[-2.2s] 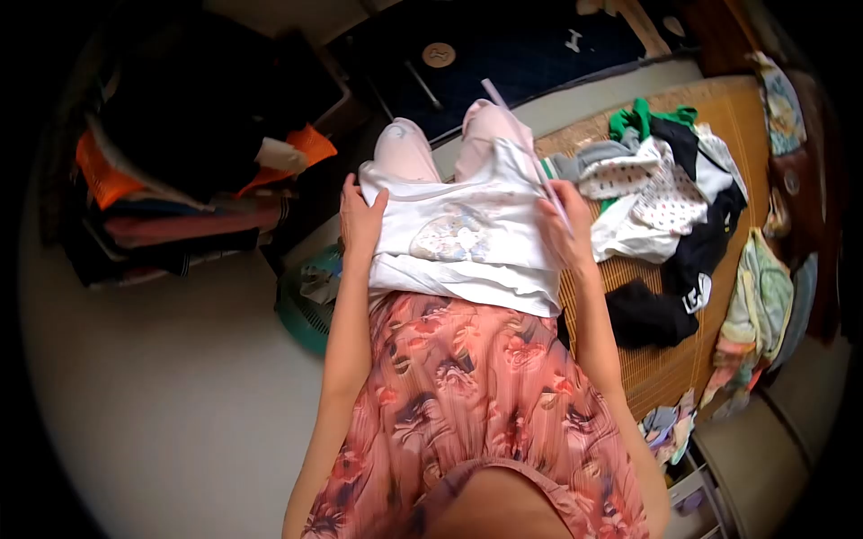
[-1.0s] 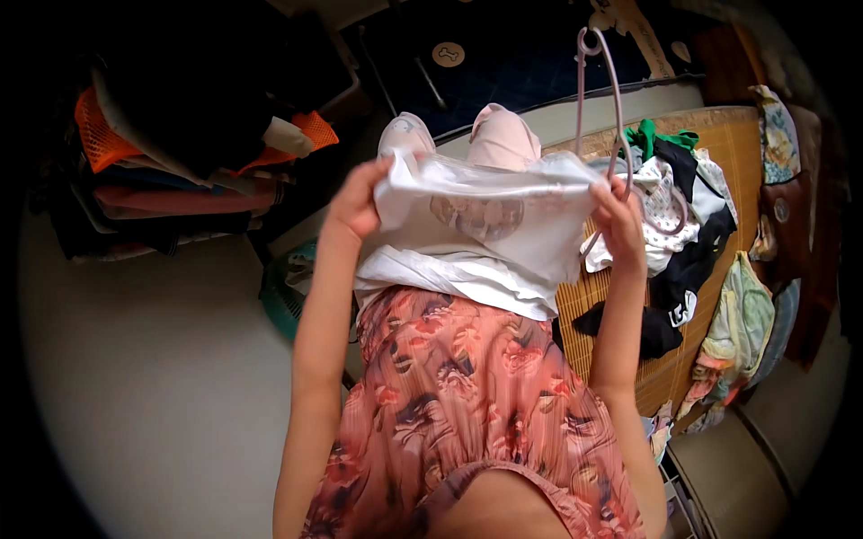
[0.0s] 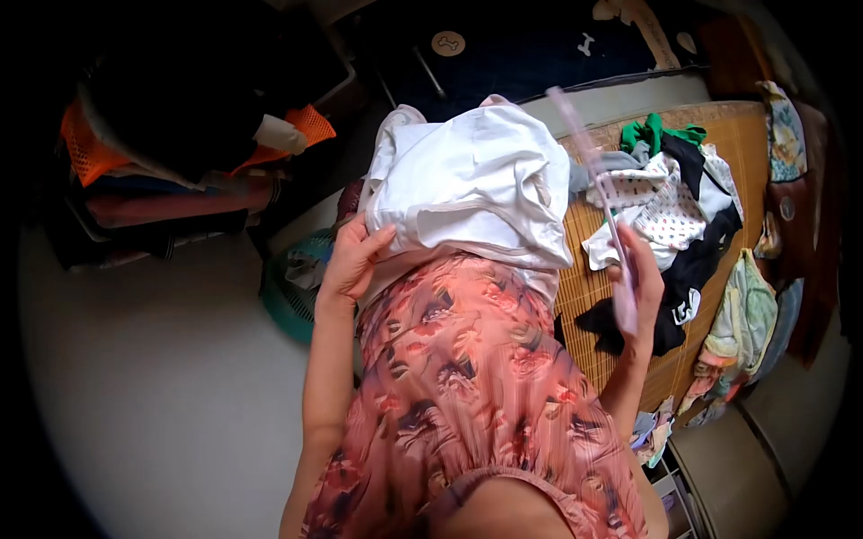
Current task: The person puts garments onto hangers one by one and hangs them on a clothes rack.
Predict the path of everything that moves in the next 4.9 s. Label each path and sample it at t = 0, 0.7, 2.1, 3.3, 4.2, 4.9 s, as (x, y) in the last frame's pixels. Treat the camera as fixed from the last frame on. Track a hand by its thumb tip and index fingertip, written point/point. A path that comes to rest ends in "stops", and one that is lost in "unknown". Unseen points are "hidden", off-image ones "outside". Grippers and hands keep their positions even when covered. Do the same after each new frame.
white printed tank top: (469, 189) (478, 179) (498, 173) outside (547, 17) outside
pink plastic hanger: (600, 202) (466, 217) (455, 109) hidden outside hidden
left hand: (394, 225)/(399, 206) (408, 260)/(406, 230) (370, 169)/(364, 164) unknown
right hand: (611, 260)/(621, 230) (509, 236)/(502, 220) (568, 210)/(560, 203) unknown

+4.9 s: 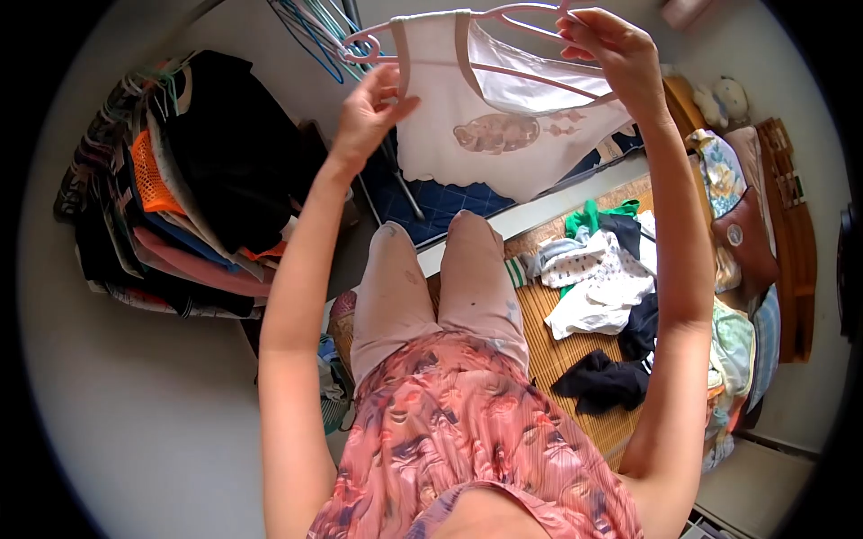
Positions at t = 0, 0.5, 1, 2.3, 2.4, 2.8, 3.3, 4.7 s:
white printed tank top: (496, 128) (473, 142) (442, 151) (398, 146) (391, 144) (383, 161) (342, 104) (239, 125)
pink plastic hanger: (519, 40) (489, 48) (419, 43) (322, 55) (308, 58) (291, 65) (235, 10) (176, 85)
left hand: (419, 95)/(405, 67) (353, 125)/(343, 115) (345, 48)/(347, 34) (252, 71)/(261, 56) (247, 72)/(256, 56) (247, 73)/(242, 53) (275, 106)/(266, 86) (327, 168)/(338, 150)
right hand: (569, 27)/(561, 22) (529, 24)/(521, 16) (437, 13)/(431, 7) (411, 55)/(407, 18) (431, 70)/(431, 40) (391, 95)/(395, 101) (294, 41)/(302, 36) (328, 211)/(323, 188)

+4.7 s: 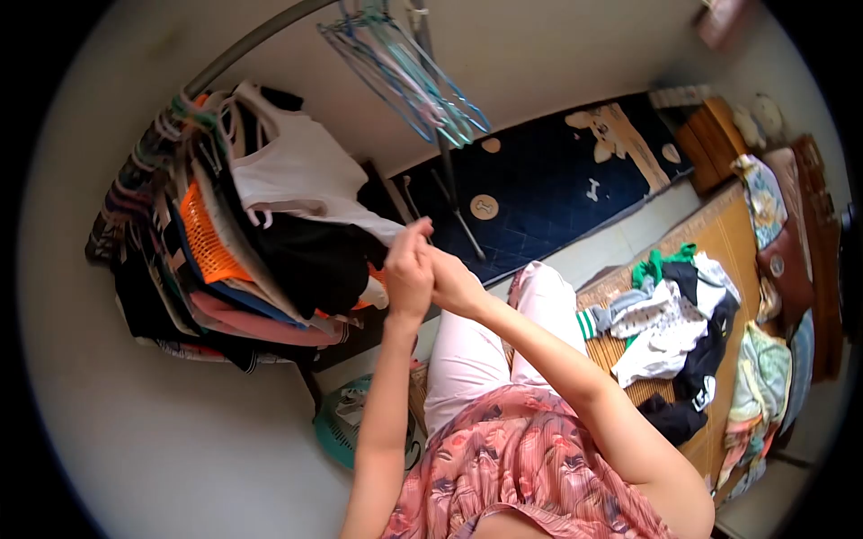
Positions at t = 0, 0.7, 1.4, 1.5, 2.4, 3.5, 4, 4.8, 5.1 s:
small black garment: (672, 419) (672, 419) (668, 422) (672, 404) (617, 368) (608, 382) stops
white dotted garment: (661, 317) (661, 317) (661, 317) (661, 317) (661, 317) (710, 384) (707, 379) (683, 393) (674, 398)
green jacket with gray sleeves: (654, 267) (654, 267) (654, 267) (654, 267) (654, 267) (654, 267) (693, 302) (756, 361) (714, 359)
left hand: (416, 241)/(426, 221) (608, 368)/(612, 364) (618, 383)/(618, 377) (632, 380)/(628, 375) (626, 367)/(625, 359) (639, 381)/(650, 354) (686, 370)/(694, 358) (690, 318)/(697, 301) (657, 297)/(654, 276)
right hand: (416, 282)/(409, 258) (595, 379)/(597, 374) (656, 407)/(661, 403) (664, 400)/(670, 395) (650, 344)/(676, 330) (724, 407)/(731, 397) (718, 377)/(727, 365) (804, 397)/(812, 373) (784, 373)/(787, 346)

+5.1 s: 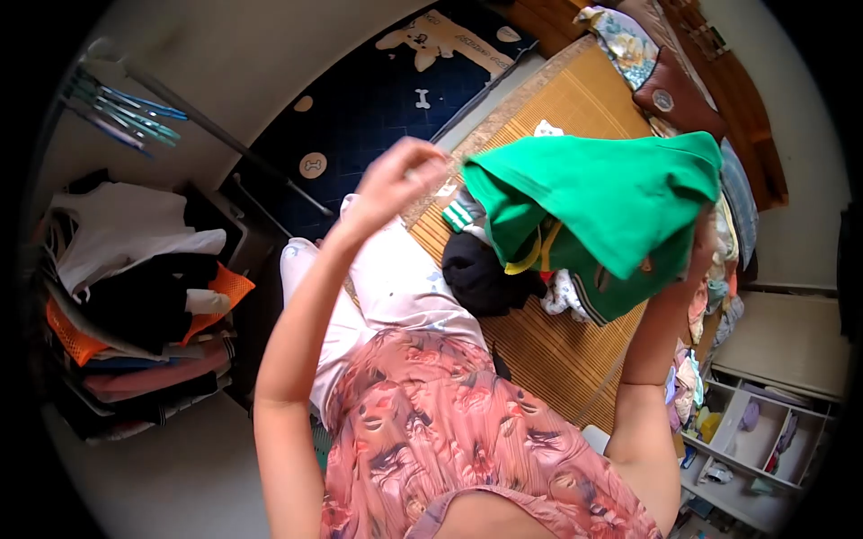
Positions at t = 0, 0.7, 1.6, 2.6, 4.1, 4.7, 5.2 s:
green jacket with gray sleeves: (593, 216) (275, 289) (326, 266) (317, 269) (344, 319) (340, 308) (321, 302)
left hand: (442, 170)/(441, 148) (58, 300)/(35, 264) (326, 336)/(315, 311) (312, 332)/(304, 322) (293, 318)/(289, 306) (292, 297)/(280, 289) (162, 154)/(152, 125)
right hand: (707, 203)/(697, 167) (643, 238)/(584, 161) (382, 309)/(361, 276) (374, 293)/(357, 258) (393, 244)/(387, 228) (414, 250)/(391, 239) (181, 108)/(170, 97)

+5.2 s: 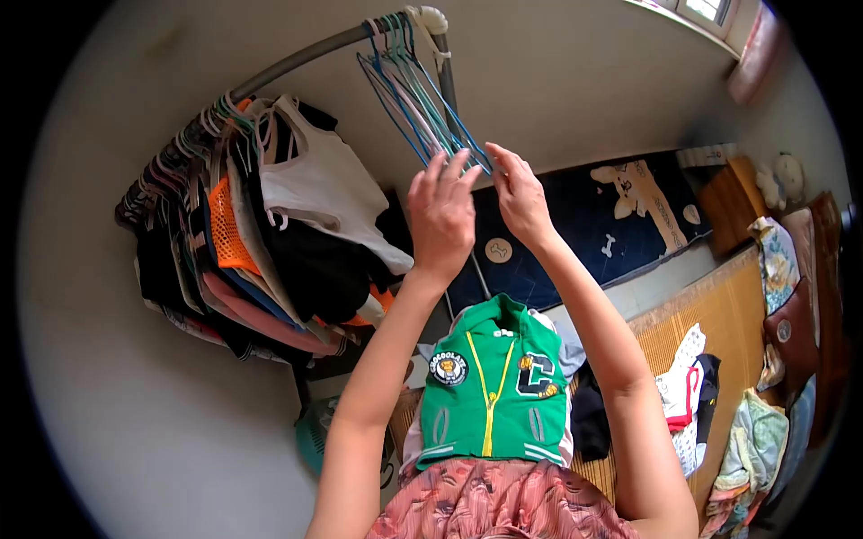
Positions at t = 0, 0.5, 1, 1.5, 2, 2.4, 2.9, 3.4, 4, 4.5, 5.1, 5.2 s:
blue wire hanger: (452, 115) (431, 89) (467, 134) (523, 295) (603, 351) (580, 344) (592, 366) (562, 399) (572, 377) (599, 365) (566, 375) (567, 376)
left hand: (468, 197)/(477, 168) (456, 172)/(445, 140) (473, 202)/(469, 170) (576, 350)/(582, 335) (587, 415)/(583, 411) (487, 340)/(466, 329) (459, 356)/(457, 346) (454, 351)/(455, 347) (544, 437)/(552, 418) (412, 391)/(407, 387) (406, 395)/(405, 376) (399, 388)/(397, 372)
right hand: (496, 169)/(491, 149) (472, 127)/(473, 138) (517, 216)/(518, 217) (568, 404)/(558, 407) (605, 372)/(620, 345) (554, 358)/(560, 346) (576, 389)/(580, 387) (604, 422)/(600, 409) (552, 381)/(550, 376) (592, 370)/(588, 368) (565, 374)/(560, 376) (567, 374)/(562, 376)

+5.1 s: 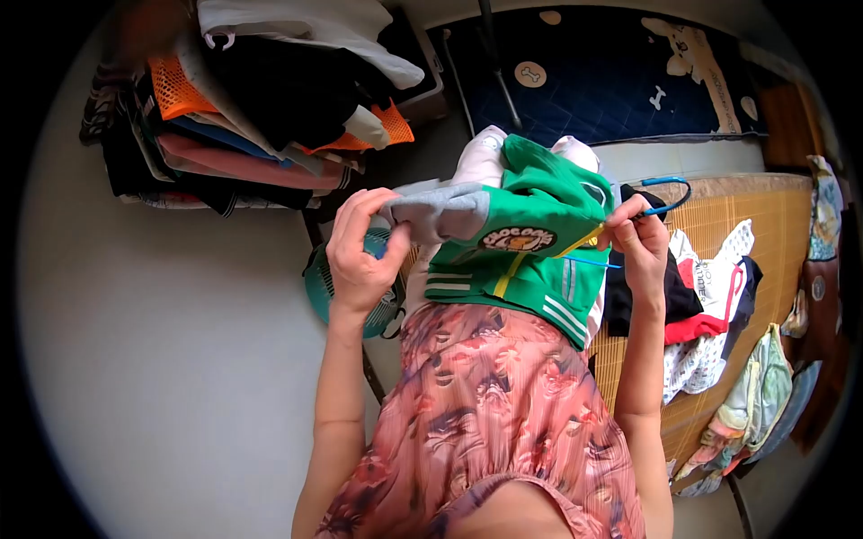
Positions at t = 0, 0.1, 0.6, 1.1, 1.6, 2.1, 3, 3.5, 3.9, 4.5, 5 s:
green jacket with gray sleeves: (519, 240) (520, 240) (519, 245) (530, 247) (555, 227) (535, 232) (523, 242) (532, 199) (560, 12) (544, 141) (568, 33)
blue wire hanger: (623, 222) (625, 224) (623, 221) (583, 214) (550, 229) (554, 236) (497, 153) (498, 72) (494, 52) (486, 110) outside
left hand: (397, 227)/(392, 200) (386, 218)/(380, 194) (362, 235)/(363, 225) (449, 245)/(441, 246) (520, 249)/(493, 242) (465, 234)/(461, 220) (449, 215)/(448, 203) (433, 152)/(429, 134) (365, 118)/(362, 93) (390, 159)/(388, 134) (442, 13)/outside
right hand: (619, 220)/(612, 221) (622, 221)/(614, 223) (610, 214)/(603, 215) (566, 231)/(565, 233) (524, 242)/(534, 229) (535, 237)/(543, 224) (529, 189)/(559, 163) (639, 105)/(636, 99) (744, 55)/(721, 51) (694, 85)/(674, 86) (770, 73)/(729, 57)

